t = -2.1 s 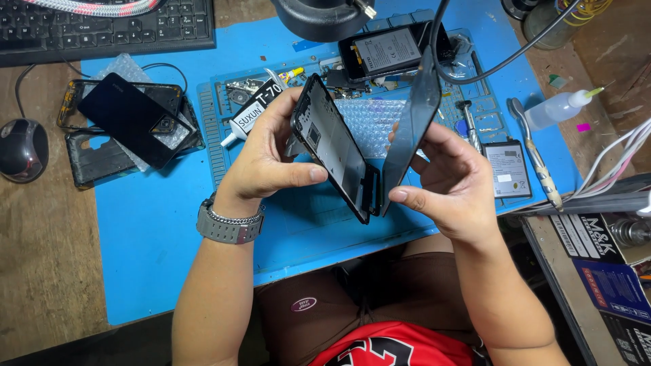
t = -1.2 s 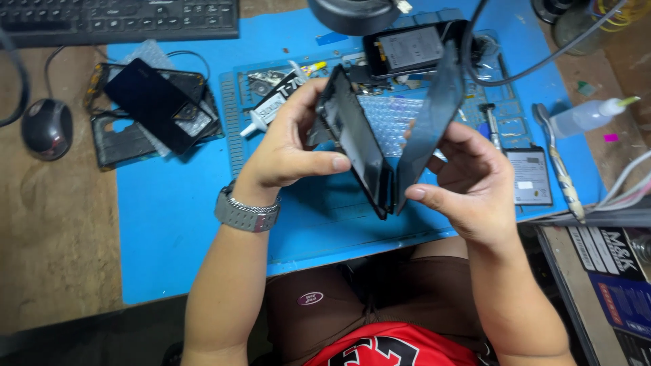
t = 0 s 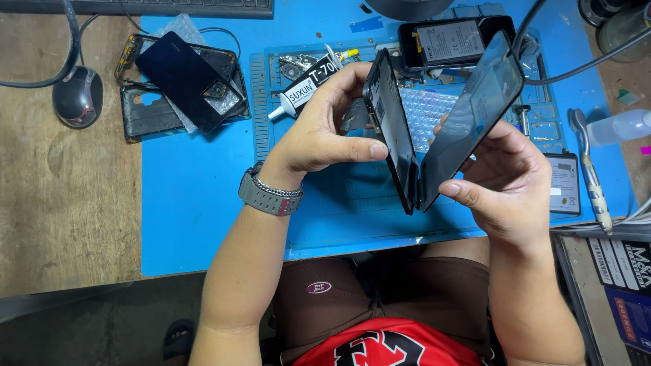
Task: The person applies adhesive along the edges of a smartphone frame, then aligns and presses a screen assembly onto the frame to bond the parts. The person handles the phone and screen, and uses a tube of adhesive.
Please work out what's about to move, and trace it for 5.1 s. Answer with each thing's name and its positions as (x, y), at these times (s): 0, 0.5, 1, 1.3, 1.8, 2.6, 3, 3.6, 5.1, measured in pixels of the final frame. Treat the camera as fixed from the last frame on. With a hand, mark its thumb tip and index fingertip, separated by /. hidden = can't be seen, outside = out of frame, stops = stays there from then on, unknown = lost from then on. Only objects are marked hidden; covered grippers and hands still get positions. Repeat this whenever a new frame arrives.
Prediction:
black smartphone frame: (392, 130) (388, 126) (374, 114) (372, 113) (360, 106) (352, 108) (351, 106) stops
black glass screen assembly: (470, 118) (436, 118) (407, 105) (404, 104) (400, 103) (390, 104) (389, 102) (382, 103) (382, 102)
left hand: (382, 147)/(392, 80) (378, 138)/(388, 74) (366, 122)/(378, 68) (366, 119)/(376, 71) (354, 114)/(362, 67) stops
right hand: (446, 190)/(464, 128) (426, 179)/(443, 112) (410, 171)/(424, 110) (404, 166)/(419, 107) (398, 160)/(413, 106) (393, 160)/(409, 109) (393, 160)/(409, 107) (390, 158)/(403, 108) (387, 157)/(396, 116)

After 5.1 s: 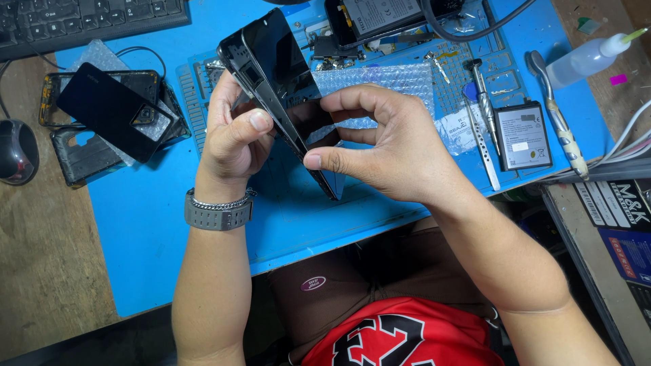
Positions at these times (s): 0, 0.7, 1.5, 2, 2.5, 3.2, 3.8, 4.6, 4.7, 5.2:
black smartphone frame: (269, 104) (270, 104) (274, 110) (274, 113) (271, 113) (257, 122) (236, 116) (239, 123) (241, 122) (244, 120)
black glass screen assembly: (292, 100) (291, 101) (286, 104) (283, 109) (277, 108) (262, 117) (239, 112) (243, 119) stops
left hand: (268, 113)/(270, 63) (269, 115)/(269, 61) (273, 119)/(273, 50) (271, 117)/(269, 43) (264, 118)/(266, 46) (218, 113)/(242, 60) (189, 110)/(228, 37) (201, 110)/(243, 55) (205, 111)/(241, 62) (207, 111)/(235, 70)
right hand: (310, 158)/(316, 110) (310, 160)/(320, 112) (308, 165)/(316, 116) (306, 168)/(311, 117) (303, 170)/(302, 114) (461, 75)/(355, 69) (394, 203)/(399, 199) (309, 193)/(297, 201) (310, 193)/(298, 201) (310, 199)/(299, 202)

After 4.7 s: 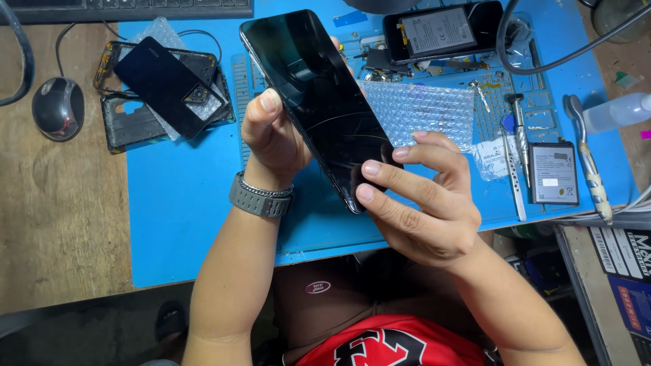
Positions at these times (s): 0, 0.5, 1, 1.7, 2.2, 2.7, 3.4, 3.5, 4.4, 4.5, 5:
black smartphone frame: (315, 113) (319, 112) (367, 119) (376, 132) (379, 134) (380, 136) (392, 153) (396, 158) (400, 156) (401, 156) (418, 162)
black glass screen assembly: (319, 110) (323, 110) (368, 117) (378, 130) (380, 133) (382, 134) (393, 154) (397, 160) (405, 167) (406, 167) (419, 174)
left hand: (278, 98)/(322, 59) (282, 97)/(317, 64) (344, 79)/(350, 73) (350, 90)/(351, 95) (362, 78)/(363, 85) (363, 83)/(364, 92) (383, 125)/(376, 127) (393, 131)/(377, 144) (393, 157)/(396, 144) (392, 156)/(397, 141) (419, 173)/(423, 160)
right hand: (369, 189)/(360, 194) (367, 196)/(360, 196) (389, 200)/(374, 193) (423, 221)/(450, 198) (410, 188)/(406, 211) (410, 185)/(410, 212) (410, 204)/(425, 179) (409, 193)/(415, 187) (427, 183)/(443, 169) (427, 181)/(438, 167) (442, 175)/(453, 156)

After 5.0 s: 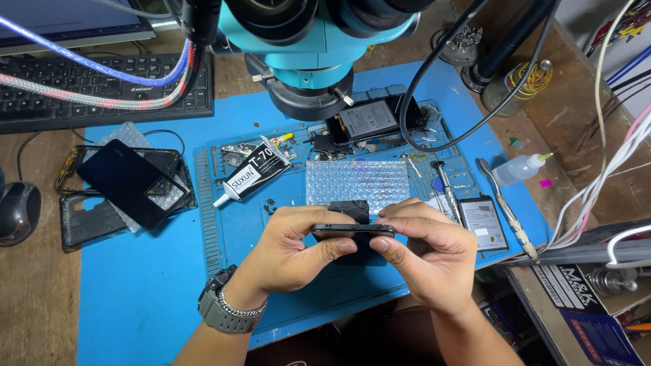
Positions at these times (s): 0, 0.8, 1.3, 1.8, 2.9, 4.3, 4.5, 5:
black smartphone frame: (354, 234) (358, 240) (356, 237) (358, 237) (364, 251) (398, 244) (395, 261) (386, 258)
black glass screen assembly: (356, 244) (357, 244) (354, 242) (356, 242) (360, 258) (394, 255) (389, 271) (382, 264)
left hand: (355, 244)/(358, 231) (360, 252)/(364, 246) (360, 250)/(364, 244) (362, 252)/(367, 241) (332, 252)/(336, 234) (339, 230)/(333, 198) (373, 283)/(377, 233) (370, 275)/(371, 263)
right hand: (376, 242)/(381, 226) (369, 247)/(381, 224) (370, 245)/(379, 218) (372, 244)/(379, 218) (383, 280)/(382, 262) (428, 268)/(431, 262) (407, 278)/(408, 280) (380, 274)/(379, 250)

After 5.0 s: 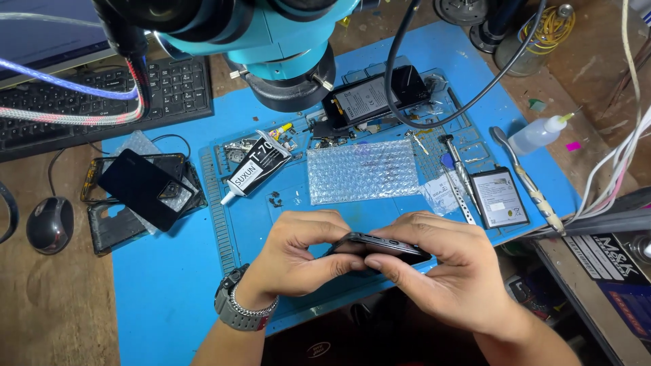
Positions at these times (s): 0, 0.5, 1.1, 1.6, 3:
black smartphone frame: (378, 246) (346, 238) (325, 212) (327, 200) (365, 250)
black glass screen assembly: (374, 252) (348, 242) (324, 213) (326, 200) (366, 254)
left hand: (363, 264)/(364, 252) (334, 237)/(332, 231) (307, 196)/(310, 194) (311, 189)/(313, 193) (349, 271)/(344, 265)
right hand: (372, 262)/(371, 238) (415, 234)/(411, 226) (382, 256)/(376, 259) (350, 299)/(356, 267) (407, 237)/(403, 215)

